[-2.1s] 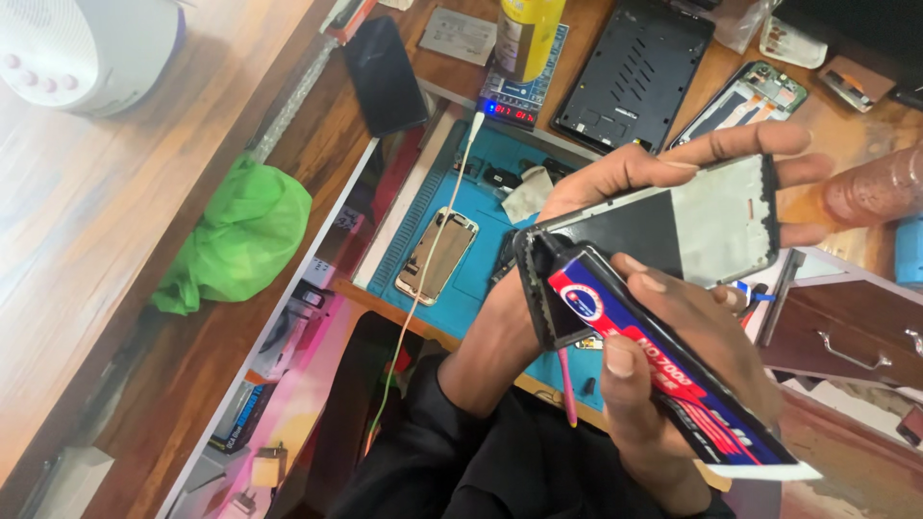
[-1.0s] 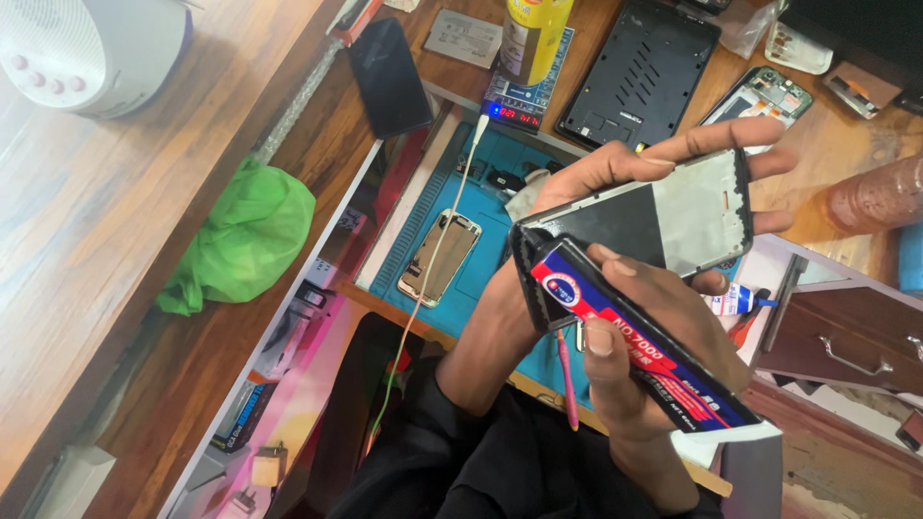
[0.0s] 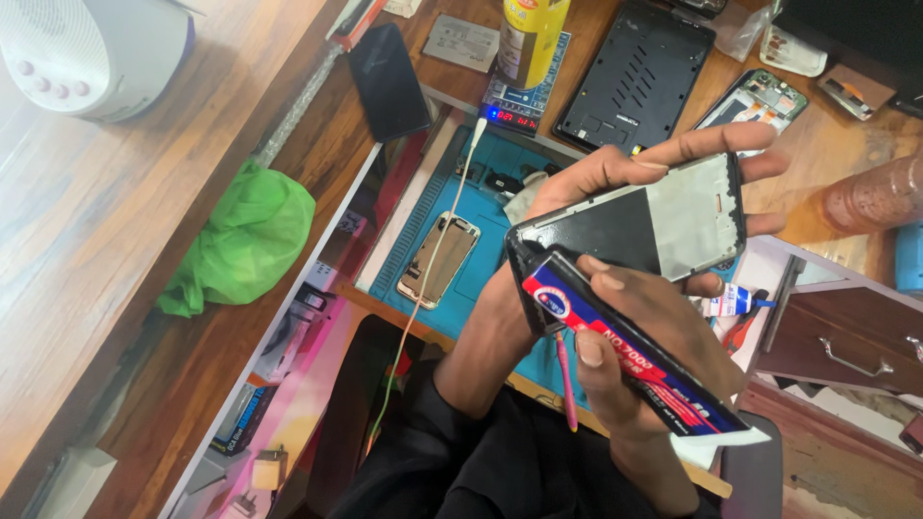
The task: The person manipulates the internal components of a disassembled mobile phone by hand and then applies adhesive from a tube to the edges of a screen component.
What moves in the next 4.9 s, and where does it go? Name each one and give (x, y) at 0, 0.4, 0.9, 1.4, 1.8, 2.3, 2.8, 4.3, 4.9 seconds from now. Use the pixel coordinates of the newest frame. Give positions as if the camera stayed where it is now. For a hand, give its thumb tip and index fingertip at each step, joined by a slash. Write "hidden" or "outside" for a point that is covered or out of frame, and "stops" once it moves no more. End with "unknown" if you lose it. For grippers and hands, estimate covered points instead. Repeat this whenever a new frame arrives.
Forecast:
left hand: (643, 167)/(744, 141) (645, 168)/(746, 142) (643, 167)/(735, 145) (639, 170)/(738, 140) (634, 169)/(733, 138) (633, 170)/(723, 147) (640, 174)/(736, 146) (637, 177)/(719, 149) (632, 173)/(725, 143)
right hand: (584, 325)/(615, 275) (587, 326)/(618, 276) (602, 324)/(640, 277) (594, 332)/(629, 283) (594, 327)/(624, 279) (599, 340)/(627, 289) stops

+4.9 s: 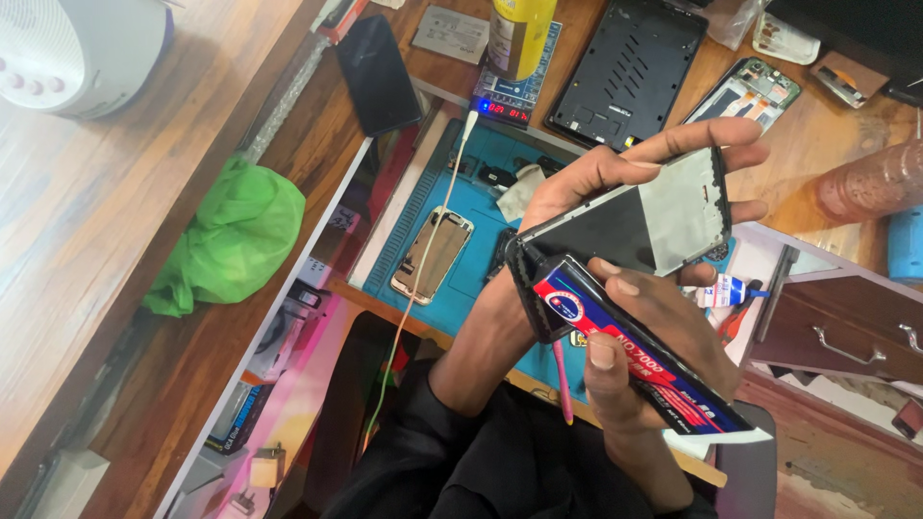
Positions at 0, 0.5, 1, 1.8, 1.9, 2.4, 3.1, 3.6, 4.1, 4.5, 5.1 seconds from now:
left hand: (634, 168)/(726, 137) (637, 166)/(729, 139) (635, 166)/(723, 140) (631, 164)/(714, 135) (630, 165)/(707, 137) (632, 165)/(714, 135) (630, 168)/(716, 133) (631, 169)/(713, 137) (632, 170)/(711, 139) (625, 169)/(707, 134) (625, 167)/(700, 143)
right hand: (601, 339)/(634, 286) (612, 324)/(645, 278) (611, 322)/(644, 277) (611, 326)/(644, 277) (608, 332)/(641, 282) (612, 322)/(642, 275) (616, 328)/(644, 279) (621, 328)/(647, 282) (621, 332)/(648, 279) (612, 334)/(641, 285) (634, 314)/(658, 265)

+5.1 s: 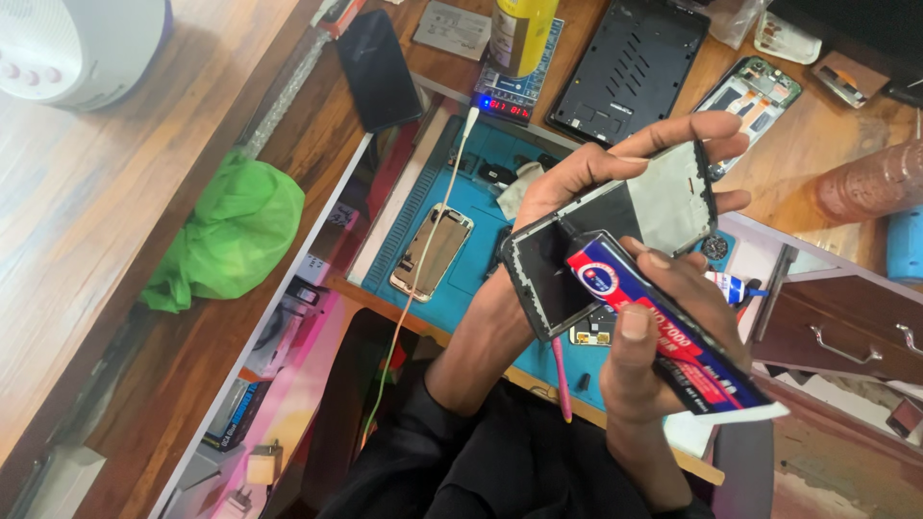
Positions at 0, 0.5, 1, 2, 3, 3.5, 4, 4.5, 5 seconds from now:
right hand: (634, 309)/(658, 260) (613, 331)/(639, 278) (639, 315)/(663, 268) (632, 315)/(656, 268) (635, 310)/(659, 260) (622, 321)/(645, 276) (634, 308)/(655, 266) (618, 319)/(642, 270) (634, 306)/(654, 262)

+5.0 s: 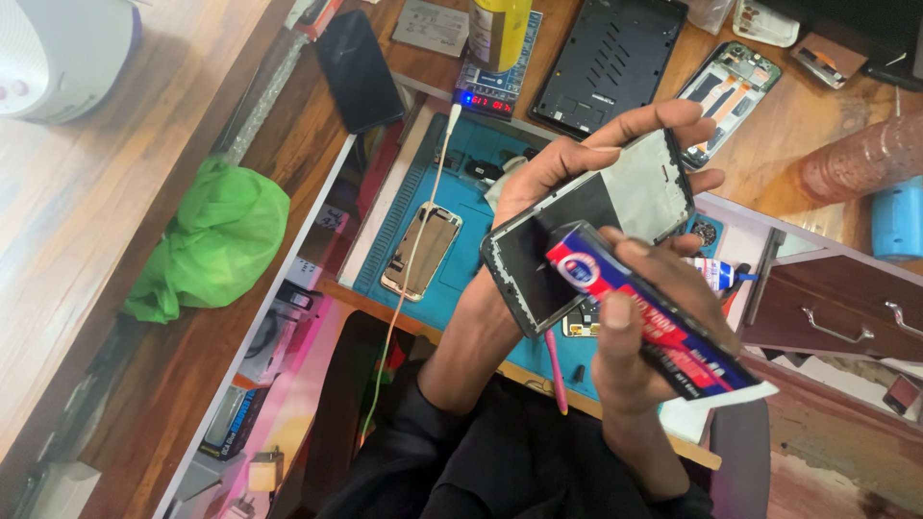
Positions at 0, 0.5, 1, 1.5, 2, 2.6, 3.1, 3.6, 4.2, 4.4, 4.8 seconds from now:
left hand: (594, 157)/(674, 128) (587, 154)/(664, 127) (590, 162)/(667, 128) (590, 158)/(673, 124) (590, 157)/(663, 127) (588, 155)/(660, 134) (586, 151)/(660, 134) (589, 144)/(667, 126) (582, 146)/(655, 130) (584, 144)/(656, 128) (582, 138)/(652, 127)

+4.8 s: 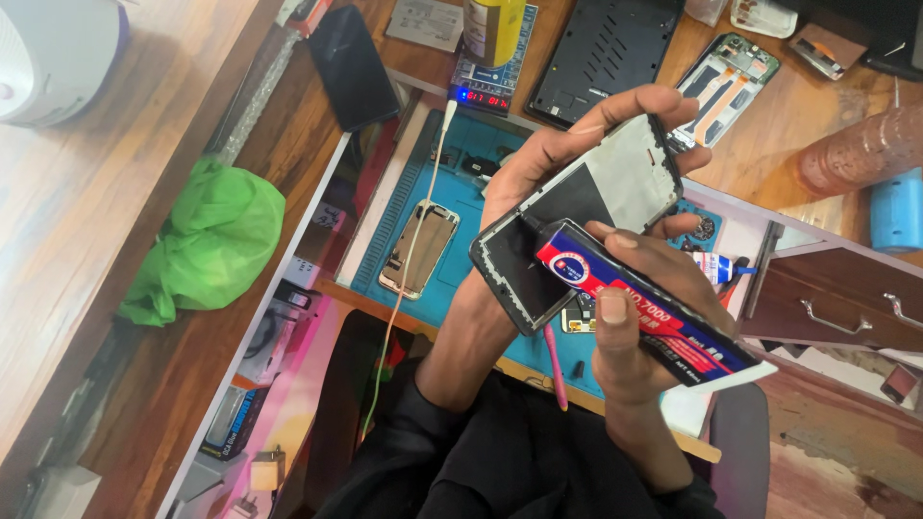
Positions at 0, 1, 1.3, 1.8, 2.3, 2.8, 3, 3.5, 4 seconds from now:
left hand: (577, 132)/(649, 120) (575, 141)/(645, 127) (577, 144)/(646, 130) (576, 143)/(643, 128) (582, 142)/(652, 129) (581, 145)/(650, 134) (582, 142)/(651, 135) stops
right hand: (616, 291)/(632, 247) (615, 286)/(632, 241) (618, 288)/(640, 240) (632, 269)/(648, 233) (634, 272)/(652, 235) (626, 288)/(649, 240) (640, 279)/(660, 238) (624, 290)/(646, 243) (643, 273)/(660, 235)

